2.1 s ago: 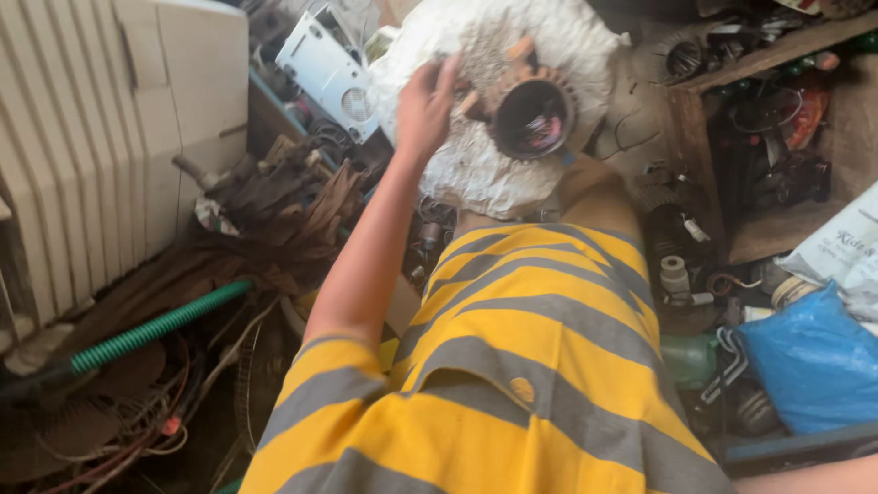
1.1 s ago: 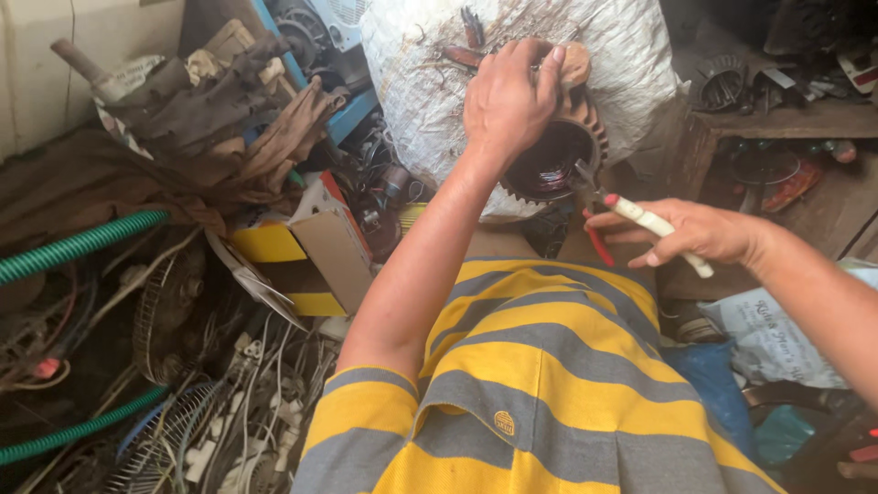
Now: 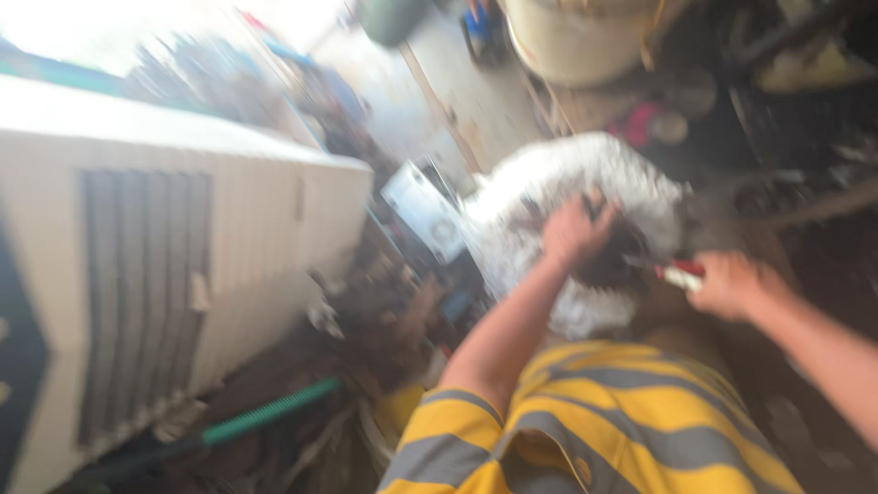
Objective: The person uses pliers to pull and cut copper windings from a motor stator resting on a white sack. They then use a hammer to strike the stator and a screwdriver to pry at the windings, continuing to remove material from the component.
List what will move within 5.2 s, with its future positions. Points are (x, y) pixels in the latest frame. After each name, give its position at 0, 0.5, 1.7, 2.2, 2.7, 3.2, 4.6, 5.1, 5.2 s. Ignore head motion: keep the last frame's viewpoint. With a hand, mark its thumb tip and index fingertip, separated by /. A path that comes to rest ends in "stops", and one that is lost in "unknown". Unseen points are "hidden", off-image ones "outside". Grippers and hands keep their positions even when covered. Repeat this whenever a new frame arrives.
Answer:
pliers with red and white handles: (672, 272) (669, 273) (644, 306) (654, 294) (681, 333) (641, 338) (680, 275) (671, 289) (669, 295)
round finned motor stator with copper windings: (608, 250) (608, 249) (601, 254) (597, 252) (553, 255) (539, 255) (616, 235) (604, 249) (604, 253)
left hand: (620, 195)/(587, 199) (597, 207)/(571, 205) (597, 210)/(577, 207) (591, 249)/(573, 208) (542, 251)/(523, 241) (526, 256)/(520, 252) (592, 184)/(574, 194) (572, 217)/(571, 224) (571, 224)/(569, 230)
right hand: (685, 291)/(693, 275) (680, 288)/(684, 265) (649, 334)/(652, 327) (682, 331)/(665, 304) (687, 371)/(680, 334) (657, 380)/(652, 338) (715, 305)/(727, 290) (714, 301)/(708, 297) (712, 304)/(705, 300)

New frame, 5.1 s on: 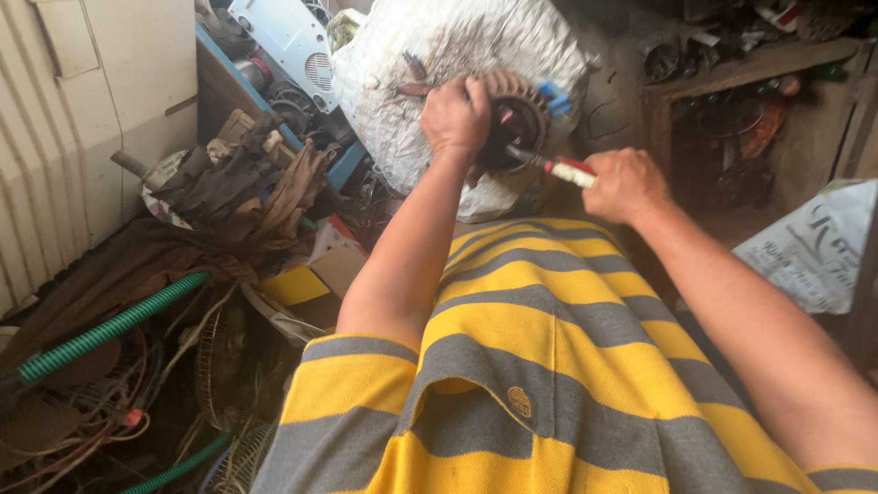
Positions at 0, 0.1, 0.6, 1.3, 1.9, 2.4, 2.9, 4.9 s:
pliers with red and white handles: (560, 167) (556, 173) (558, 184) (562, 160) (588, 153) (581, 148) (560, 163) (570, 150)
round finned motor stator with copper windings: (503, 121) (502, 125) (502, 131) (511, 106) (536, 107) (529, 107) (507, 120) hidden
left hand: (474, 78)/(473, 83) (472, 86)/(470, 91) (475, 101)/(473, 104) (483, 52)/(481, 65) (508, 49)/(498, 62) (503, 51)/(489, 65) (479, 76)/(475, 83) unknown
right hand: (594, 183)/(590, 176) (591, 185)/(586, 180) (587, 195)/(581, 185) (592, 185)/(576, 161) (614, 168)/(618, 154) (603, 171)/(610, 148) (595, 178)/(589, 167) (594, 162)/(597, 146)

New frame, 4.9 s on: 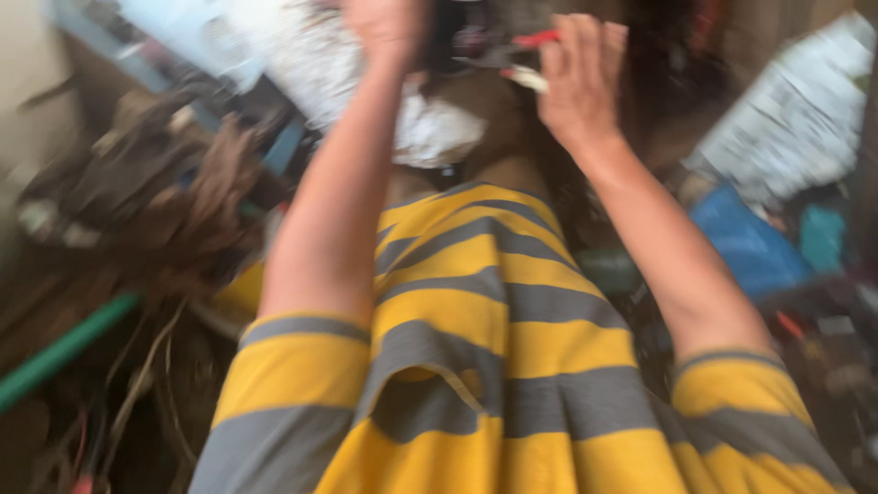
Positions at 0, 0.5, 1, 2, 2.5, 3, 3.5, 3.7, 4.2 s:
pliers with red and white handles: (528, 59) (512, 68) (506, 84) (521, 83) (561, 31) (550, 38) (552, 45) (549, 53) (558, 30)
round finned motor stator with copper windings: hidden (444, 28) (436, 45) (452, 16) (456, 19) (460, 23) (464, 26) (462, 30) (479, 8)
right hand: (557, 66)/(557, 45) (559, 81)/(553, 71) (546, 90)/(532, 76) (551, 118)/(518, 87) (595, 48)/(591, 0) (596, 53)/(558, 20) (571, 50)/(534, 37) (566, 55)/(541, 37) (581, 49)/(567, 33)

